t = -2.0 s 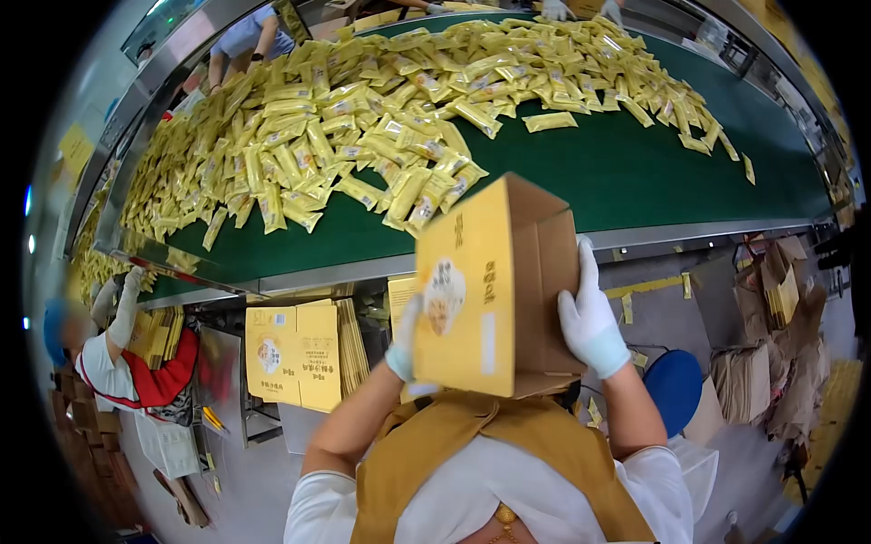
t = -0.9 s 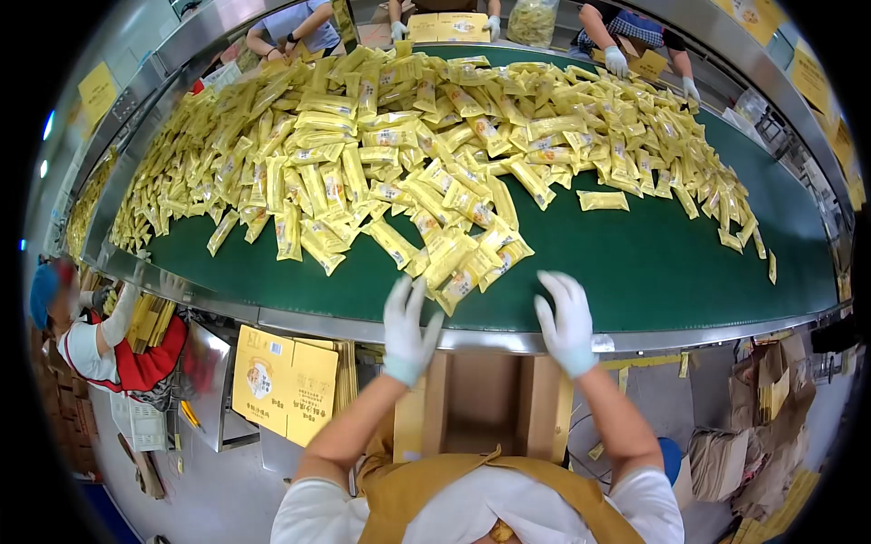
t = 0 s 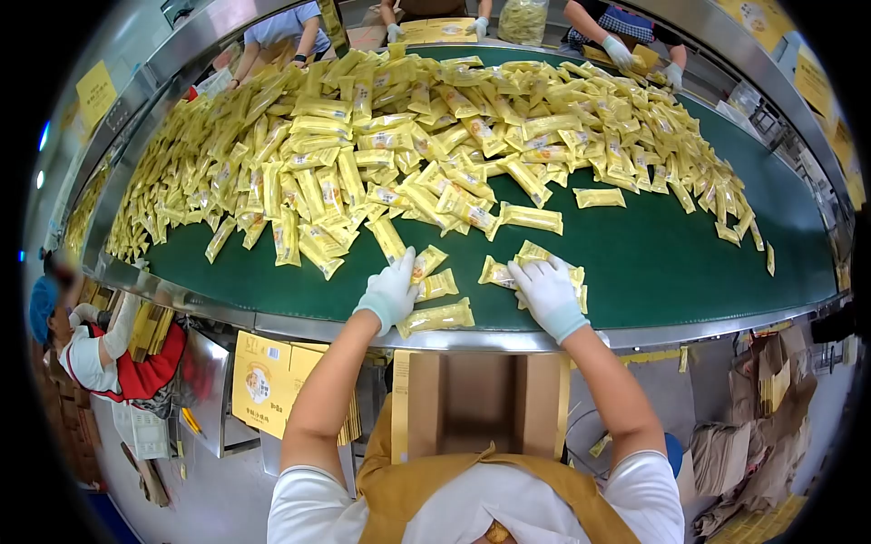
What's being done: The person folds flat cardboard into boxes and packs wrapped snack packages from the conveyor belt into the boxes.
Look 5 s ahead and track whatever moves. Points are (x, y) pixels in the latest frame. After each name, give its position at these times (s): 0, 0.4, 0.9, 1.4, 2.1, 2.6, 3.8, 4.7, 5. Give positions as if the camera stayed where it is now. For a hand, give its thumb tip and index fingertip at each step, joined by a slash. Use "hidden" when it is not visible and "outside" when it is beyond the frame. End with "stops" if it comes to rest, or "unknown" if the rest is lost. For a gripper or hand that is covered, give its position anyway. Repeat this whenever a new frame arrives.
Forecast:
bunch of yellow snack packs: (427, 283) (427, 288) (450, 308) (405, 300) (395, 243) (429, 283) (452, 400) (438, 378) (438, 378)
bunch of yellow snack packs: (533, 275) (545, 282) (537, 252) (531, 280) (536, 258) (528, 287) (436, 438) (436, 425) (436, 425)
left hand: (413, 287)/(411, 251) (424, 302)/(417, 274) (446, 332)/(447, 298) (422, 332)/(413, 275) (400, 206)/(392, 217) (436, 323)/(424, 275) (454, 440)/(457, 364) (363, 347)/(389, 354) (359, 229)/(325, 216)
right hand: (520, 294)/(513, 268) (556, 305)/(554, 280) (540, 273)/(544, 250) (527, 305)/(542, 253) (526, 282)/(545, 245) (523, 321)/(534, 275) (426, 436)/(420, 415) (509, 339)/(476, 318) (474, 203)/(490, 176)

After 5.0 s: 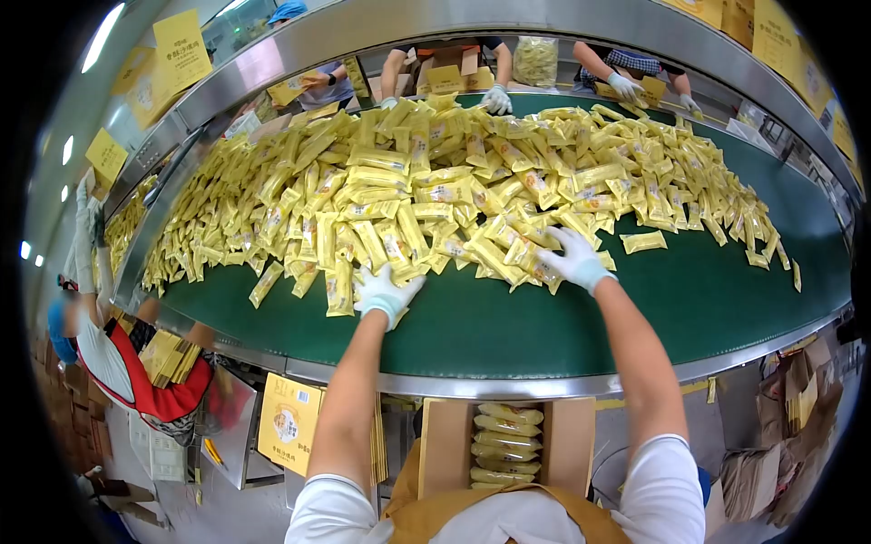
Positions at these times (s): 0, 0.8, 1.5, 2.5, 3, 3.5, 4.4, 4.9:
bunch of yellow snack packs: hidden (424, 328) (444, 325) (454, 329) (445, 347) (409, 313) (383, 370) (476, 423)
bunch of yellow snack packs: hidden (550, 366) (526, 297) (536, 323) (551, 294) (542, 329) (482, 448) (459, 479)
left hand: (422, 282)/(384, 268) (419, 332)/(403, 306) (450, 342)/(420, 325) (449, 351)/(456, 312) (438, 376)/(427, 323) (409, 348)/(392, 294) (328, 341)/(380, 349) (463, 448)/(471, 407)
right hand: (537, 255)/(547, 227) (549, 383)/(552, 335) (523, 326)/(534, 301) (531, 349)/(539, 310) (529, 321)/(549, 285) (528, 367)/(539, 321) (486, 490)/(455, 436) (460, 489)/(439, 466)

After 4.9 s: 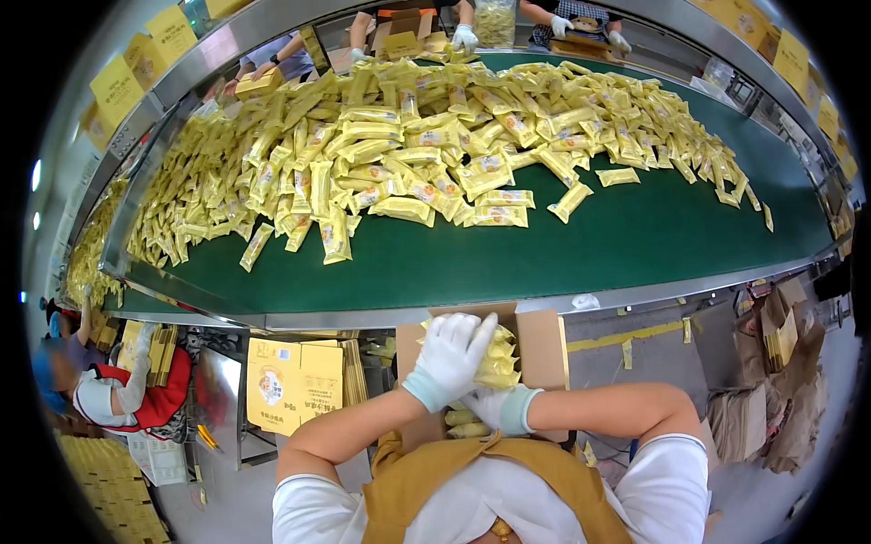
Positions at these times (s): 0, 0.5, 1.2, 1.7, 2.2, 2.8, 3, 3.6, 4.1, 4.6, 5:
bunch of yellow snack packs: hidden hidden (480, 215) (539, 248) (505, 256) (494, 253) (497, 260) (486, 211) (511, 251) (478, 273) (424, 402)
left hand: (483, 363)/(489, 316) (455, 367)/(482, 332) (447, 262)/(428, 210) (400, 294)/(374, 258) (371, 279)/(351, 263) (367, 279)/(351, 264) (365, 280)/(350, 265) (360, 281)/(346, 266) (355, 280)/(345, 266) stops
right hand: (481, 416)/(457, 395) (491, 392)/(473, 385) (476, 232)/(484, 198) (555, 260)/(561, 242) (510, 283)/(515, 260) (503, 273)/(493, 237) (512, 281)/(498, 236) (471, 192)/(479, 202) (512, 281)/(522, 240) (494, 320)/(484, 250) (445, 429)/(421, 390)

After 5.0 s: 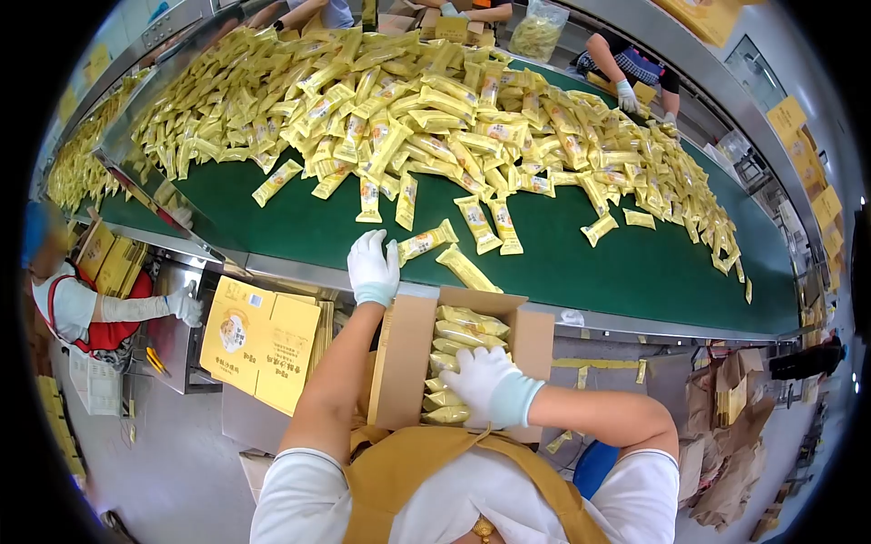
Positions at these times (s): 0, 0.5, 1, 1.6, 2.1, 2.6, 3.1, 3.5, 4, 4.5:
yellow cardboard box: (465, 364) (465, 364) (466, 366) (537, 265) outside hidden hidden hidden hidden hidden
yellow cardboard box: hidden hidden hidden (443, 372) (443, 372) (443, 372) (438, 368) (468, 367) (493, 391) (444, 384)
bunch of yellow snack packs: (456, 386) (465, 399) (467, 400) (528, 265) hidden hidden hidden hidden hidden hidden
left hand: (392, 243)/(382, 232) (389, 243)/(380, 232) (380, 301)/(369, 281) (495, 319)/(436, 250) outside (488, 157)/(504, 125) (398, 329)/(361, 311) (327, 350)/(374, 328) (374, 454)/(424, 437) (403, 401)/(382, 391)
right hand: (471, 417)/(452, 374) (486, 390)/(495, 352) (519, 335)/(518, 325) (623, 279)/(624, 263) outside (603, 70)/(599, 50) (508, 335)/(533, 338) (606, 353)/(600, 333) (583, 365)/(598, 341) (525, 381)/(538, 369)

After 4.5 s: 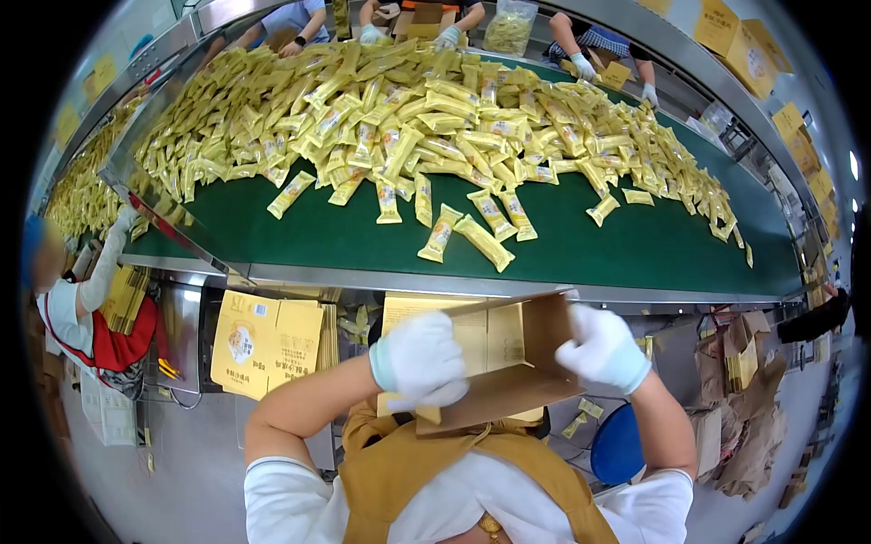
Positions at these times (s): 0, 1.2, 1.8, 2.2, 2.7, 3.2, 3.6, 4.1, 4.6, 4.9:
yellow cardboard box: (490, 360) (517, 337) (465, 348) (453, 345) (436, 338) stops
bunch of yellow snack packs: hidden hidden hidden hidden hidden (403, 217) (355, 220) (406, 216) (412, 223) (381, 233)
bunch of yellow snack packs: hidden hidden hidden hidden (488, 210) (491, 225) (506, 236) (506, 219) (513, 214) (506, 227)
left hand: (461, 376)/(440, 371) (462, 334)/(459, 271) (443, 326)/(427, 332) (403, 334)/(402, 317) (425, 167)/(407, 142) (414, 234)/(417, 201) (351, 237)/(341, 219) (409, 230)/(397, 213) (398, 235)/(400, 219) (396, 263)/(387, 216)
right hand: (565, 345)/(575, 333) (570, 328)/(566, 312) (494, 341)/(518, 292) (502, 347)/(512, 318) (469, 231)/(491, 197) (488, 256)/(488, 223) (512, 272)/(516, 247) (495, 235)/(507, 220) (522, 228)/(525, 214) (494, 249)/(516, 211)

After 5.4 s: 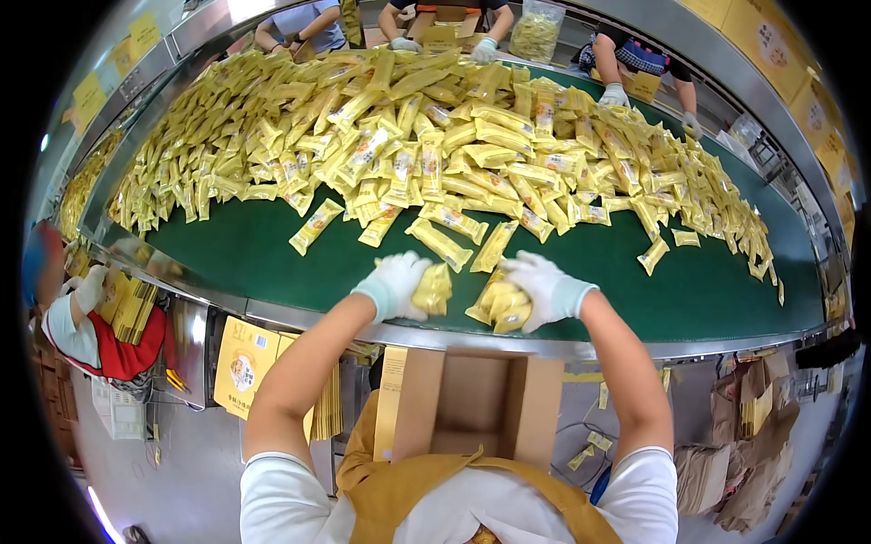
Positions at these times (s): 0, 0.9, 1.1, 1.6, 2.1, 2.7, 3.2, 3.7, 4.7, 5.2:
bunch of yellow snack packs: (425, 287) (431, 277) (430, 277) (360, 288) (461, 397) (457, 378) (446, 381) stops
bunch of yellow snack packs: (502, 301) (530, 299) (533, 298) (542, 341) (434, 443) (433, 442) (442, 428) stops
bunch of yellow snack packs: hidden hidden hidden hidden hidden hidden hidden hidden (406, 282) (399, 241)
bunch of yellow snack packs: hidden hidden hidden hidden hidden hidden hidden hidden (453, 260) (424, 287)
left hand: (423, 318)/(427, 262) (439, 307)/(440, 251) (440, 308)/(424, 244) (335, 270)/(370, 259) (463, 445)/(467, 352) (469, 408)/(478, 359) (399, 164)/(379, 139) (414, 226)/(416, 188) (397, 301)/(390, 282) (401, 256)/(387, 241)
right hand: (526, 328)/(505, 281) (521, 326)/(540, 264) (520, 326)/(547, 266) (528, 383)/(570, 297) (444, 458)/(435, 409) (440, 448)/(441, 428) (493, 244)/(496, 222) (464, 262)/(479, 218) (471, 269)/(459, 247) (439, 297)/(433, 278)

